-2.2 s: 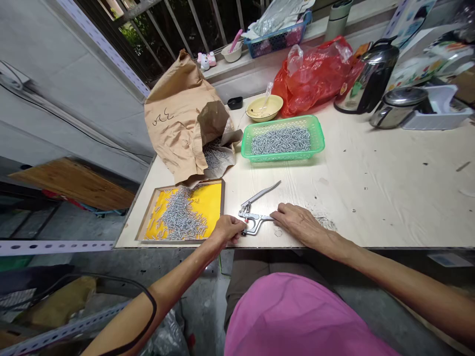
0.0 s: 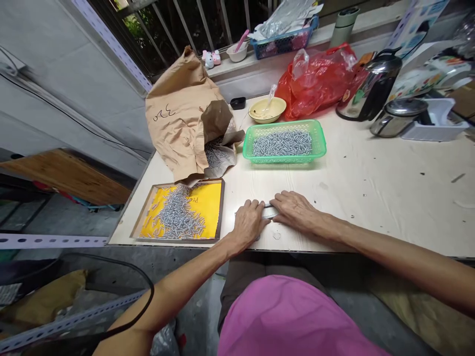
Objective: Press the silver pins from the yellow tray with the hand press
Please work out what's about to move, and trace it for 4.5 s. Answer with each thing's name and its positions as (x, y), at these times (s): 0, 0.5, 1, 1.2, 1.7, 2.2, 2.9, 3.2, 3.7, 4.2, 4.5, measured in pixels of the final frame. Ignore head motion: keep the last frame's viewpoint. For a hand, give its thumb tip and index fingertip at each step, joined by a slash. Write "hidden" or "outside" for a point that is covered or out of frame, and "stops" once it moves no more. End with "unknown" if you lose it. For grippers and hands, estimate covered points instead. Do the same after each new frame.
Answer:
silver hand press pliers: (268, 212) (249, 217) (251, 211) (245, 226) (245, 226) (245, 226) (245, 226) (245, 226) (242, 222) (251, 217) (253, 215)
silver pin: hidden hidden hidden hidden hidden hidden (187, 225) (186, 230) (217, 228) (241, 227) (243, 227)
left hand: (269, 220)/(265, 209) (292, 241)/(289, 225) (289, 245)/(285, 221) (290, 247)/(288, 228) (189, 205)/(192, 204) (186, 207)/(188, 209) (191, 225)/(190, 224) (185, 229)/(186, 228) (220, 229)/(218, 229) (244, 223)/(242, 228) (247, 226)/(242, 230)
right hand: (274, 217)/(276, 210) (273, 191)/(275, 192) unknown

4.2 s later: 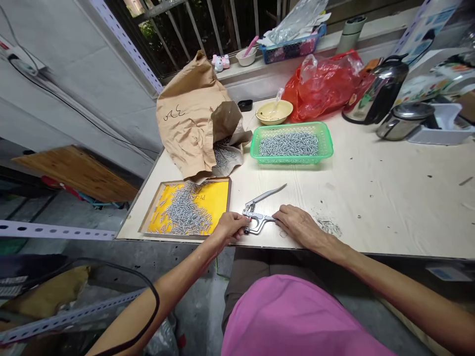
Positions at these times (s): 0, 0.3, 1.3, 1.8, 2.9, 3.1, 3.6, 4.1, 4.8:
silver hand press pliers: (258, 215) (260, 212) (259, 215) (259, 214) (275, 205) (258, 210) (252, 224) (249, 215) (255, 224)
left hand: (251, 220)/(248, 225) (254, 223)/(249, 227) (257, 228)/(247, 232) (255, 224)/(249, 232) (274, 213)/(273, 202) (284, 228)/(283, 212) (293, 239)/(293, 224) (271, 235)/(274, 224) (198, 211)/(201, 215)
right hand: (278, 219)/(277, 223) (280, 215)/(279, 219) (279, 223)/(266, 191) (278, 218)/(275, 202) (280, 213)/(280, 201) (281, 206)/(281, 200) (255, 217)/(255, 218) (241, 189)/(239, 191) (273, 210)/(270, 209)

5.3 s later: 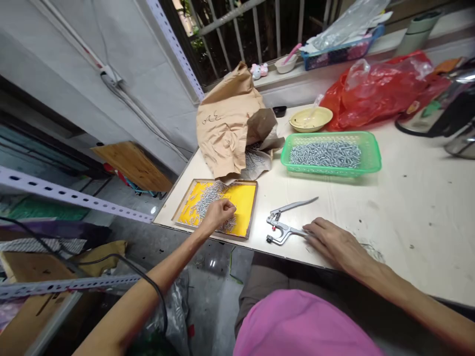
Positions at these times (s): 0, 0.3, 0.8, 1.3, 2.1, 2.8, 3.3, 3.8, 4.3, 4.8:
silver hand press pliers: (284, 226) (286, 222) (288, 220) (289, 219) (290, 220) (289, 222) (291, 225) (288, 226) (301, 223) (307, 220)
silver pin: (235, 208) (267, 225) (269, 219) (272, 223) (277, 228) (279, 233) (281, 237) (280, 238) hidden hidden
left hand: (235, 210)/(234, 213) (269, 225)/(266, 228) (267, 223)/(265, 226) (265, 226)/(268, 229) (281, 225)/(274, 232) (284, 230)/(276, 238) (286, 236)/(277, 244) (283, 236)/(277, 245) (299, 233)/(304, 214) (309, 228)/(305, 214)
right hand: (310, 236)/(305, 234) (312, 231)/(311, 235) (315, 228)/(313, 230) (316, 228)/(314, 230) (320, 229)/(315, 231) (321, 229)/(315, 231) (313, 230)/(307, 201) (307, 234)/(303, 209) (309, 233)/(308, 216) (315, 222)/(316, 217)

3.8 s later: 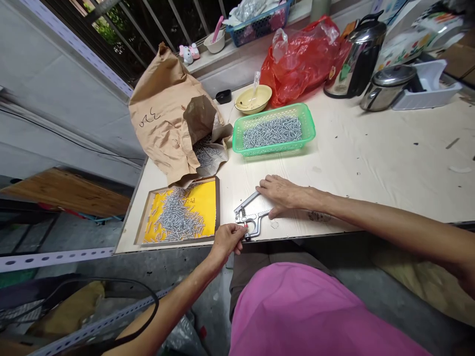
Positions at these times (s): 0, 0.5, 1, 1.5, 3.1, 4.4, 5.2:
silver hand press pliers: (252, 215) (263, 208) (268, 204) (264, 198) (248, 213) (254, 204) (254, 206)
left hand: (248, 226)/(245, 237) (261, 219)/(261, 200) (269, 211)/(264, 199) (269, 209)/(264, 195) (186, 213)/(191, 216) (249, 213)/(244, 221) (247, 217)/(243, 225)
right hand: (269, 217)/(262, 194) (270, 216)/(266, 200) (272, 204)/(273, 199) (272, 206)/(274, 193) unknown

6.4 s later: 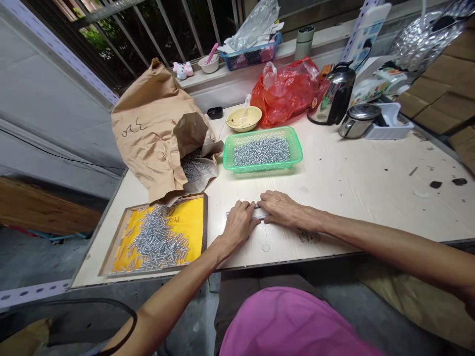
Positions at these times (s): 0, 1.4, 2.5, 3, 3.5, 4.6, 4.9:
silver hand press pliers: (258, 213) (245, 218) (241, 230) (241, 228) stops
silver pin: hidden hidden hidden (197, 235) (229, 234) (235, 240) (236, 240)
left hand: (258, 220)/(257, 208) (278, 244)/(274, 224) (173, 242)/(174, 245) (194, 238)/(196, 239) (228, 234)/(229, 235) (240, 239)/(234, 243) (242, 240)/(235, 244)

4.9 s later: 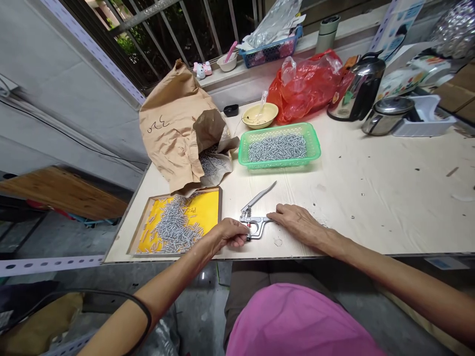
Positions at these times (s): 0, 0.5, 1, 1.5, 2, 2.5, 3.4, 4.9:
silver hand press pliers: (257, 218) (257, 220) (256, 221) (266, 215) (270, 220) (270, 214) (252, 212) (253, 222)
left hand: (255, 232)/(247, 235) (255, 235)/(247, 239) (253, 234)/(248, 239) (267, 225)/(265, 212) (275, 227)/(266, 211) (272, 219)/(268, 211) (287, 244)/(287, 227) (235, 226)/(234, 225)
right hand: (278, 221)/(273, 221) (274, 226)/(262, 197) (273, 221)/(265, 202) (272, 219)/(262, 205) (277, 218)/(269, 208) (273, 216)/(274, 210) (240, 237)/(244, 238) (279, 223)/(276, 226)

